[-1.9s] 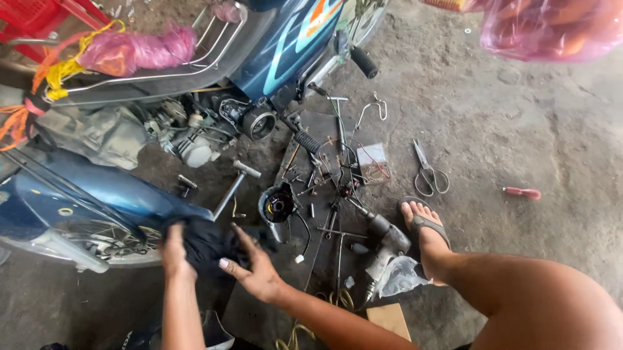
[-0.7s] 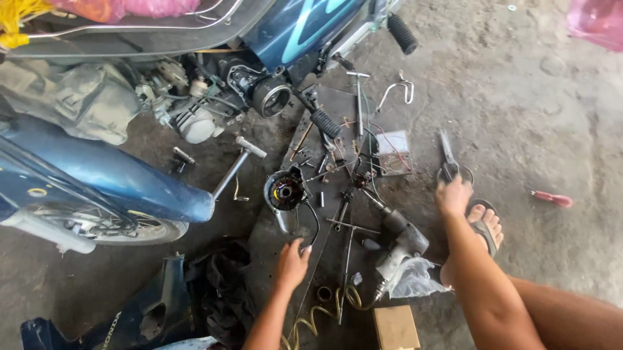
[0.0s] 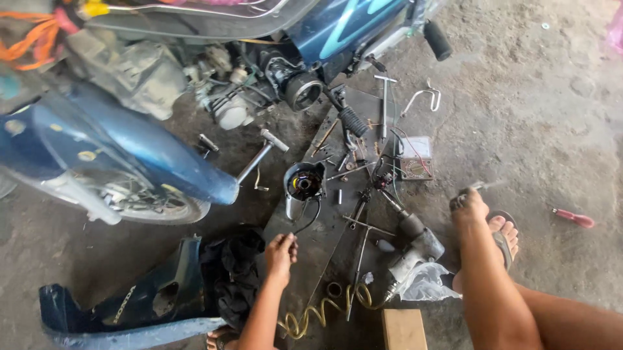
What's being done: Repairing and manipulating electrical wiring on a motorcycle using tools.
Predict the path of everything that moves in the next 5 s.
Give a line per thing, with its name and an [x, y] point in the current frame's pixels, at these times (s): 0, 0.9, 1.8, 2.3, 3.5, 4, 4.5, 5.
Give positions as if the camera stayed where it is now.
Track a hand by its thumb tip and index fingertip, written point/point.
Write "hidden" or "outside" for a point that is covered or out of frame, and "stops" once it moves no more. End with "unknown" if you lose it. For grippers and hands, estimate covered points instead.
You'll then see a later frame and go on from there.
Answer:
metal scissors: [473, 192] [292, 273] [289, 270] [293, 254] [357, 266] [372, 231] [364, 236] [337, 227]
stator cover with black cable: [304, 184] [308, 189] [307, 194] [306, 190] [316, 188] [313, 193] stops
small white wire connector: hidden [269, 242] [273, 247] [260, 243] [279, 283] stops
left hand: [292, 236]/[294, 241] [265, 240]/[265, 238] [272, 245]/[270, 245] [258, 241]/[259, 240] [333, 241]/[337, 240] [391, 295]/[385, 288] [342, 263]/[347, 268] [298, 244]/[293, 240]
right hand: [450, 182]/[468, 183] [291, 269]/[296, 291] [281, 272]/[290, 281] [293, 258]/[291, 265] [344, 268]/[351, 272] [359, 225]/[372, 234] [354, 251]/[364, 248] [365, 286]/[377, 295]

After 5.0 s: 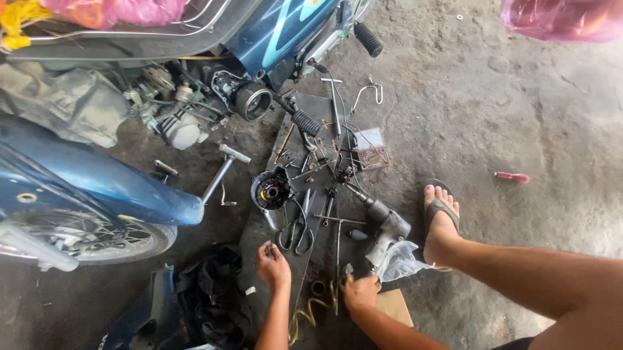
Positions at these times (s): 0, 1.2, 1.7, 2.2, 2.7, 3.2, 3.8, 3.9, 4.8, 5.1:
metal scissors: [301, 222] [301, 222] [301, 222] [301, 222] [318, 211] [318, 212] [336, 228] [335, 236] [340, 236] [343, 237]
stator cover with black cable: [272, 192] [272, 192] [272, 192] [277, 184] [283, 182] [281, 181] [280, 186] [279, 187] [283, 187] [286, 186]
grey pneumatic impact wrench: [389, 223] [410, 212] [398, 221] stops
coiled yellow air hose: [313, 311] [320, 312] [337, 317] [331, 328] stops
clear plastic bag: [401, 262] [412, 244] [389, 256] [400, 261] stops
left hand: [273, 243]/[267, 241] [404, 243]/[402, 245] [362, 231]/[364, 237] [300, 233]/[304, 237] [306, 233]/[310, 231] [311, 228]/[310, 227] [311, 232]/[312, 224] [311, 232]/[311, 225] [312, 237]/[311, 230] [313, 237]/[312, 230]
right hand: [346, 272]/[359, 279] [412, 233]/[420, 243] [373, 266]/[385, 271] [344, 245]/[346, 239] [311, 238]/[317, 223] [318, 233]/[329, 224] [327, 245]/[338, 242] [323, 255]/[345, 250] [322, 262]/[342, 251] [324, 262]/[342, 252]

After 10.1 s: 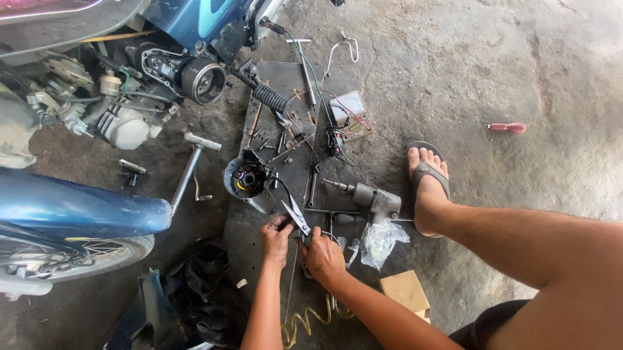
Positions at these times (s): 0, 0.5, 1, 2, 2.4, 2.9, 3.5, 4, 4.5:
metal scissors: [305, 229] [305, 227] [305, 223] [318, 219] [314, 223] [311, 216] stops
right hand: [299, 243]/[316, 239] [298, 239]/[316, 236] [299, 239]/[316, 232] [309, 221]/[318, 224] [312, 243]/[324, 218] [300, 217]/[299, 213] [302, 220]/[299, 215] [296, 222]/[295, 218] [300, 207]/[298, 202]

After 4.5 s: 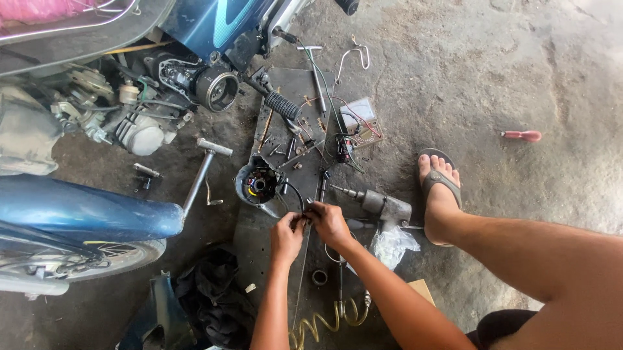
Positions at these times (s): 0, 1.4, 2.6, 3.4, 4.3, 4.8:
metal scissors: [324, 224] [326, 238] [325, 228] [315, 230] [314, 223] [314, 223]
right hand: [309, 214]/[307, 209] [306, 198]/[309, 199] [332, 244]/[334, 234] [305, 241]/[325, 235] [311, 243]/[327, 226] [313, 242]/[327, 228]

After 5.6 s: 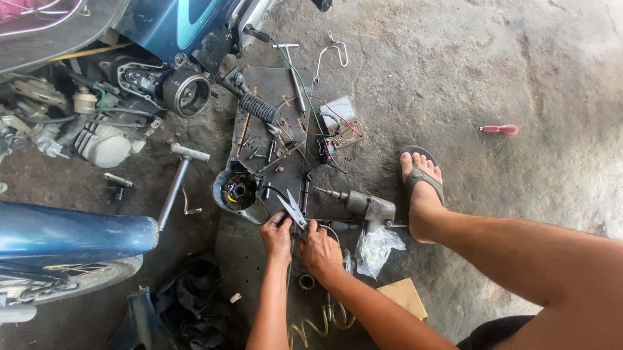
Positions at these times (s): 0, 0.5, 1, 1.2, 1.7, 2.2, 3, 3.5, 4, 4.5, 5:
metal scissors: [302, 223] [302, 221] [308, 215] [316, 225] [303, 227] [302, 227] [309, 234] [309, 234] [309, 234] [307, 226] [305, 237]
left hand: [290, 218]/[291, 212] [290, 215]/[291, 210] [292, 216]/[291, 209] [293, 218]/[289, 208] [290, 217]/[288, 208] [284, 215]/[286, 207] [282, 214]/[279, 207] [279, 202]/[281, 207] [277, 207]/[279, 210] [272, 206]/[273, 207] [265, 210]/[262, 209]
right hand: [300, 244]/[314, 225] [300, 241]/[314, 228] [304, 231]/[320, 224] [315, 239]/[325, 230] [295, 223]/[296, 222] [297, 215]/[293, 217] [293, 204]/[297, 201] [289, 199]/[286, 196] [294, 188]/[300, 191] [314, 249]/[324, 230] [306, 245]/[311, 238]

